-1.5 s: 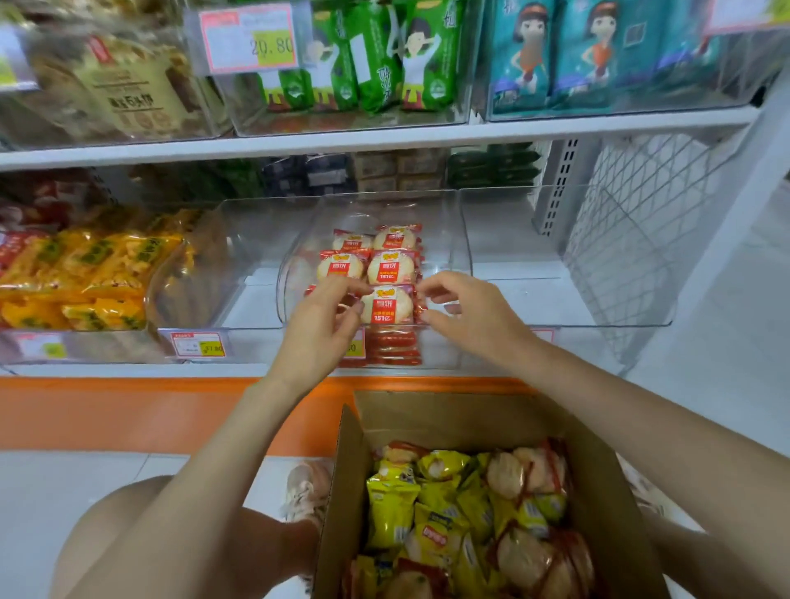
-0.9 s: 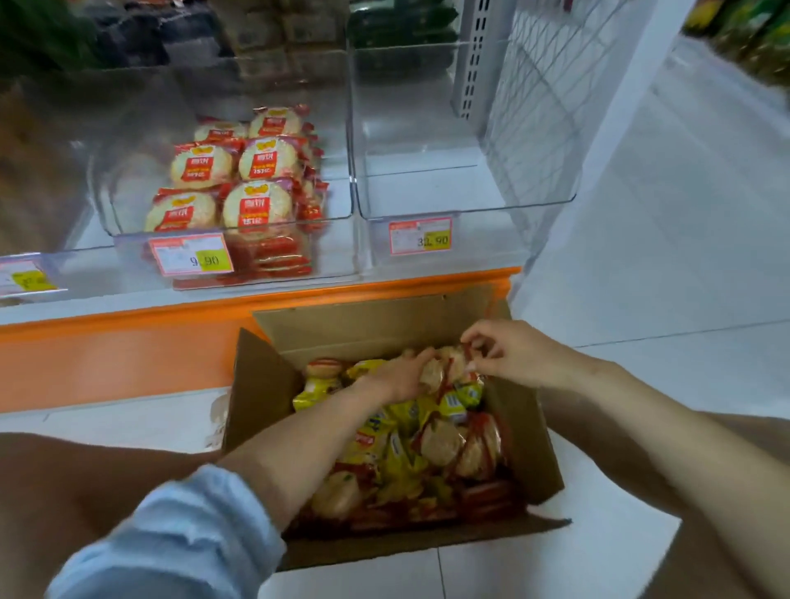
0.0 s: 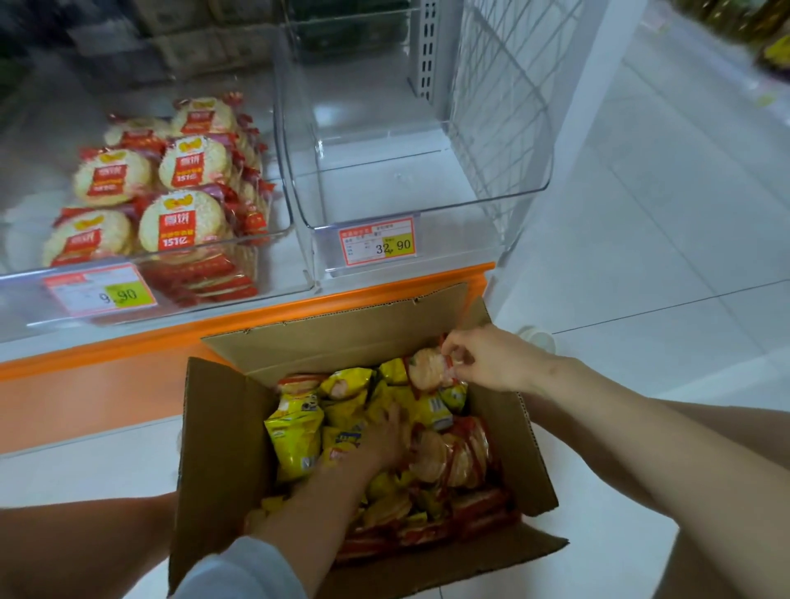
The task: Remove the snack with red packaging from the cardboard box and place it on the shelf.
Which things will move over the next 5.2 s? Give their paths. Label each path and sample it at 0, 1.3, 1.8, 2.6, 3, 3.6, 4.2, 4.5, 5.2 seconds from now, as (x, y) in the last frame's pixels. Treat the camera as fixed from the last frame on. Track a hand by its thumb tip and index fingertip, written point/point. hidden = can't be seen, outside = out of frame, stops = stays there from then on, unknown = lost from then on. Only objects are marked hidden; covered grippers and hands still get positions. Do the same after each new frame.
red-wrapped rice cracker pack: (428, 368) (461, 379) (451, 381) (415, 349) (367, 336) (183, 199) (261, 120) stops
red-wrapped rice cracker pack: (428, 455) (446, 457) (397, 426) (364, 363) hidden hidden hidden hidden hidden
left hand: (412, 441)/(399, 415) (442, 456)/(425, 423) (382, 436)/(384, 418) (367, 381)/(366, 354) (332, 344)/(343, 319) (179, 177)/(149, 174) (255, 73)/(239, 105) (249, 81)/(237, 100) (388, 369)/(381, 353)
right hand: (447, 368)/(438, 350) (466, 385)/(450, 346) (456, 382)/(443, 354) (430, 356)/(425, 336) (390, 343)/(386, 310) (251, 228)/(248, 171) (286, 172)/(260, 159) (291, 177)/(264, 167) (416, 322)/(408, 314)

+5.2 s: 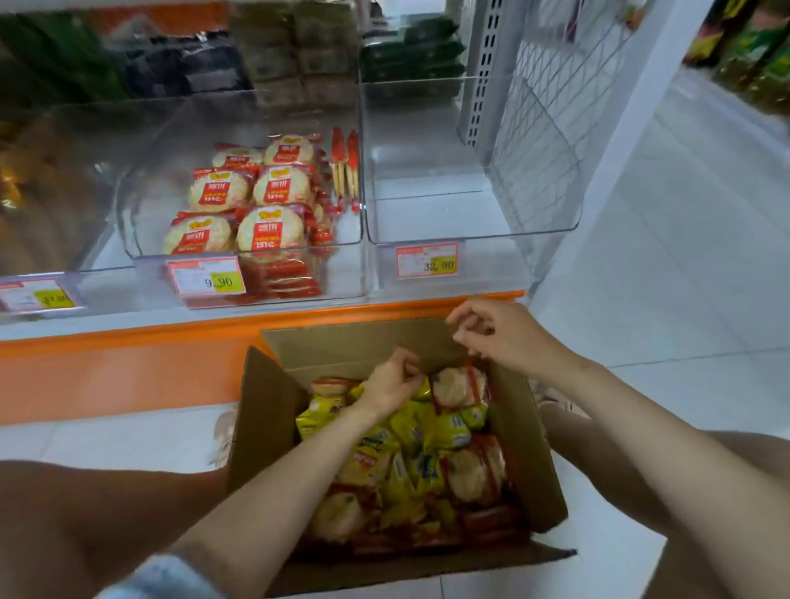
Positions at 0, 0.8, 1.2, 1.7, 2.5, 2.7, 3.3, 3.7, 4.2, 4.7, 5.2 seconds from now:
red-wrapped rice cracker pack: (454, 387) (462, 384) (480, 366) (510, 352) (480, 355) (467, 349) (392, 324) (305, 192) (335, 166) (344, 175) (345, 203)
red-wrapped rice cracker pack: hidden hidden hidden (463, 384) (450, 372) (435, 354) hidden hidden hidden hidden hidden
left hand: (419, 378)/(413, 363) (448, 380)/(436, 370) (462, 363)/(456, 350) (455, 410)/(476, 391) (434, 371)/(437, 342) (429, 361)/(414, 322) (380, 321)/(357, 299) (289, 191)/(224, 154) (341, 164)/(291, 152) (346, 203)/(341, 171) (341, 309)/(353, 294)
right hand: (452, 332)/(446, 325) (484, 343)/(480, 337) (485, 368)/(477, 333) (509, 350)/(505, 341) (492, 364)/(480, 310) (485, 361)/(478, 312) (413, 328)/(404, 251) (378, 253)/(383, 211) (356, 235)/(346, 221) (361, 233)/(343, 221) (394, 310)/(383, 304)

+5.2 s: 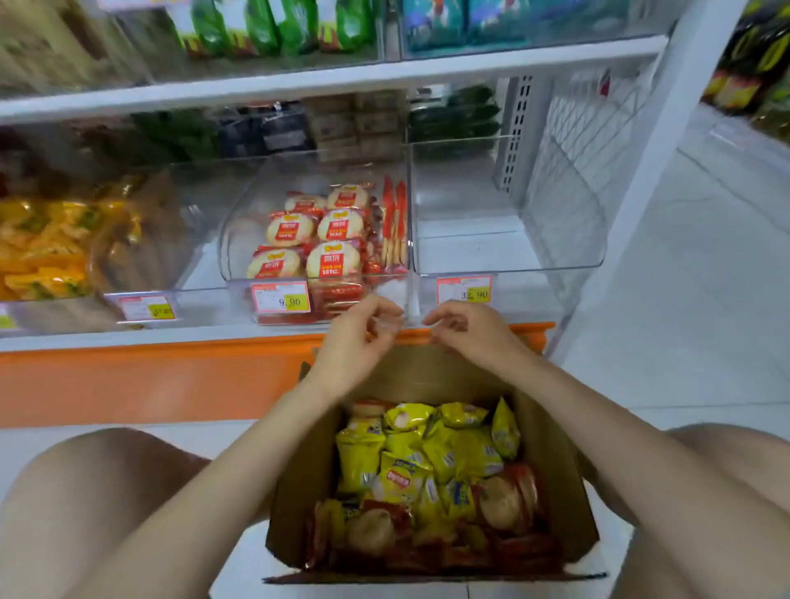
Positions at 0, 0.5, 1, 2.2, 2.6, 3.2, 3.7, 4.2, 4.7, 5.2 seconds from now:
stack of red-wrapped rice cracker packs: (506, 500) (506, 500) (508, 504) (448, 389) (448, 377) (435, 331) (402, 236) (392, 234) (392, 254) (392, 277)
left hand: (389, 328)/(400, 315) (493, 506)/(477, 482) (489, 504)/(485, 471) (425, 378)/(425, 377) (440, 380)/(419, 360) (436, 334)/(413, 286) (372, 225)/(374, 206) (367, 257)/(370, 236) (370, 254)/(375, 239) (421, 356)/(431, 344)
right hand: (434, 332)/(424, 326) (509, 482)/(498, 471) (519, 481)/(507, 466) (465, 412)/(451, 393) (471, 370)/(469, 348) (447, 317)/(440, 307) (400, 226)/(402, 175) (369, 220)/(385, 212) (385, 233)/(383, 215) (461, 376)/(449, 344)

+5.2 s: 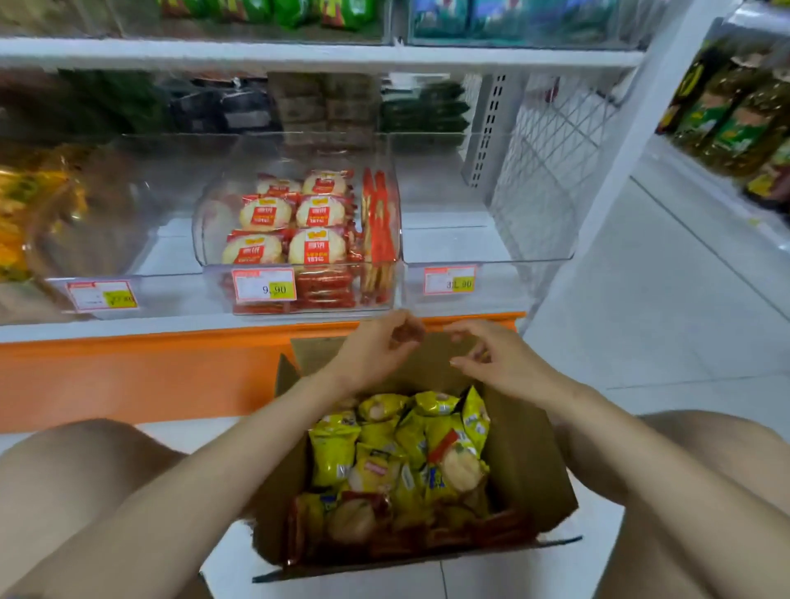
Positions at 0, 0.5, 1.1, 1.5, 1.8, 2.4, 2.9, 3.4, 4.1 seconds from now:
red-wrapped rice cracker pack: (458, 463) (458, 466) (471, 459) (493, 439) (493, 444) (476, 399) (438, 366) (393, 293) (344, 173)
red-wrapped rice cracker pack: hidden hidden hidden (502, 518) (503, 517) (462, 446) (432, 380) hidden hidden
left hand: (411, 343)/(420, 332) (449, 470)/(443, 449) (452, 460)/(455, 455) (474, 470)/(466, 461) (495, 531)/(487, 509) (442, 438)/(443, 432) (413, 353)/(434, 365) (389, 296)/(379, 284) (330, 154)/(325, 162)
right hand: (450, 362)/(437, 331) (481, 411)/(468, 390) (493, 441)/(480, 413) (495, 436)/(494, 424) (496, 440)/(493, 423) (483, 394)/(483, 381) (449, 345)/(451, 349) (416, 276)/(427, 263) (401, 226)/(395, 217)

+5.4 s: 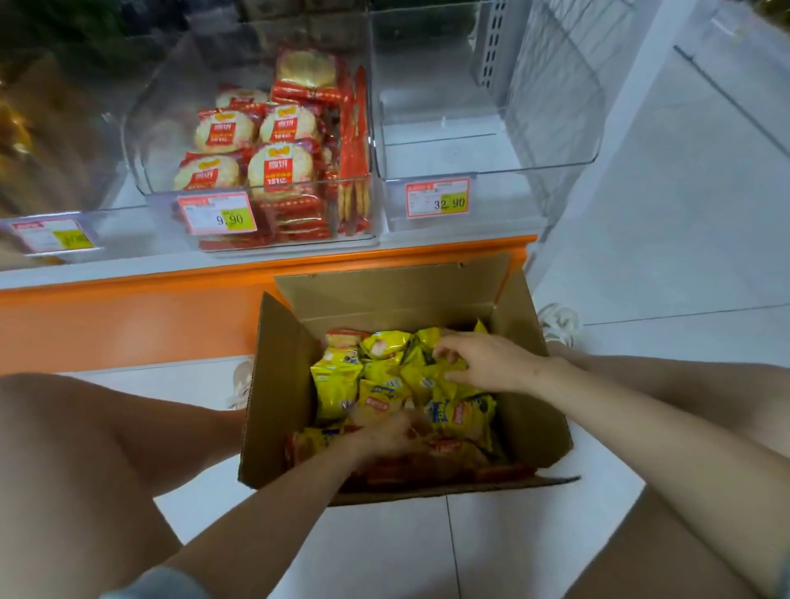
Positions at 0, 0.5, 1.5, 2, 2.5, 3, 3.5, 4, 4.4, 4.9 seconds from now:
red-wrapped rice cracker pack: (426, 447) (448, 381) (455, 343) (454, 330) hidden hidden hidden hidden hidden hidden
red-wrapped rice cracker pack: hidden hidden (429, 395) (421, 341) (408, 281) (218, 51) (236, 76) stops
left hand: (437, 453)/(429, 434) (430, 390)/(432, 381) (425, 393)/(420, 374) (426, 332)/(419, 319) (397, 287)/(374, 273) (200, 42)/(203, 63) (216, 38)/(204, 42) (328, 335)/(340, 317) (326, 436)/(322, 406) (316, 455)/(306, 456)
right hand: (440, 374)/(432, 351) (447, 399)/(448, 375) (465, 346)/(461, 336) (441, 312)/(433, 310) (426, 286)/(422, 254) (369, 131)/(361, 117) (363, 241)/(351, 235) (355, 339)/(343, 331) (381, 444)/(367, 423) (358, 463)/(339, 444)

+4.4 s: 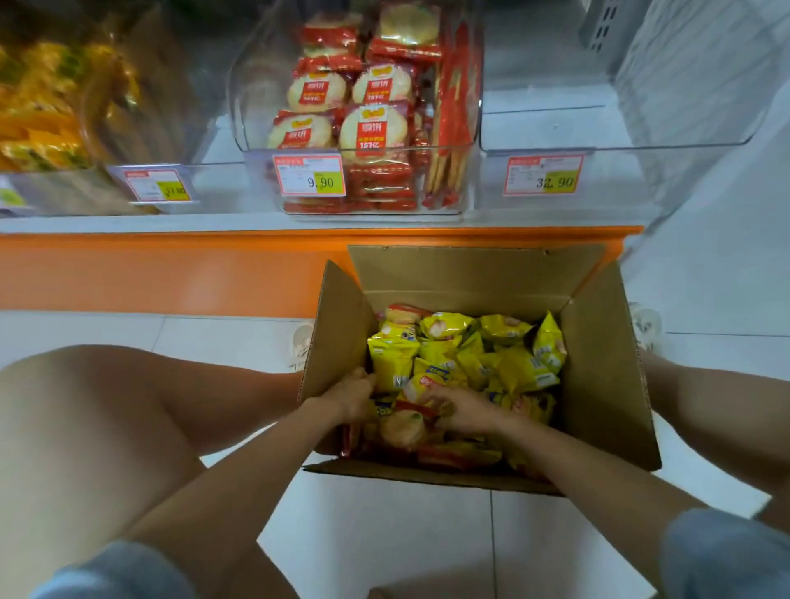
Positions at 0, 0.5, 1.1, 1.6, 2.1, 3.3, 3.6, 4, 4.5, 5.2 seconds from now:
red-wrapped rice cracker pack: (352, 432) (356, 438) (377, 374) (420, 309) (434, 256) (324, 55) (325, 38) (315, 52) (301, 48) (301, 48)
red-wrapped rice cracker pack: (404, 427) (396, 428) (445, 362) (464, 320) hidden hidden hidden hidden hidden hidden
left hand: (382, 409)/(379, 379) (370, 425)/(360, 425) (370, 366)/(369, 345) (411, 305)/(415, 297) (415, 249)/(403, 245) (309, 33)/(277, 22) (352, 83)/(348, 47) (344, 79)/(337, 29) (402, 156)/(408, 125) (439, 437)/(441, 429)
right hand: (436, 426)/(422, 402) (410, 440)/(392, 418) (449, 370)/(464, 348) (443, 313)/(477, 294) (470, 239)/(453, 240) (429, 217)/(422, 203) (413, 214)/(404, 205) (417, 222)/(413, 218) (437, 234)/(434, 229) (501, 387)/(495, 375)

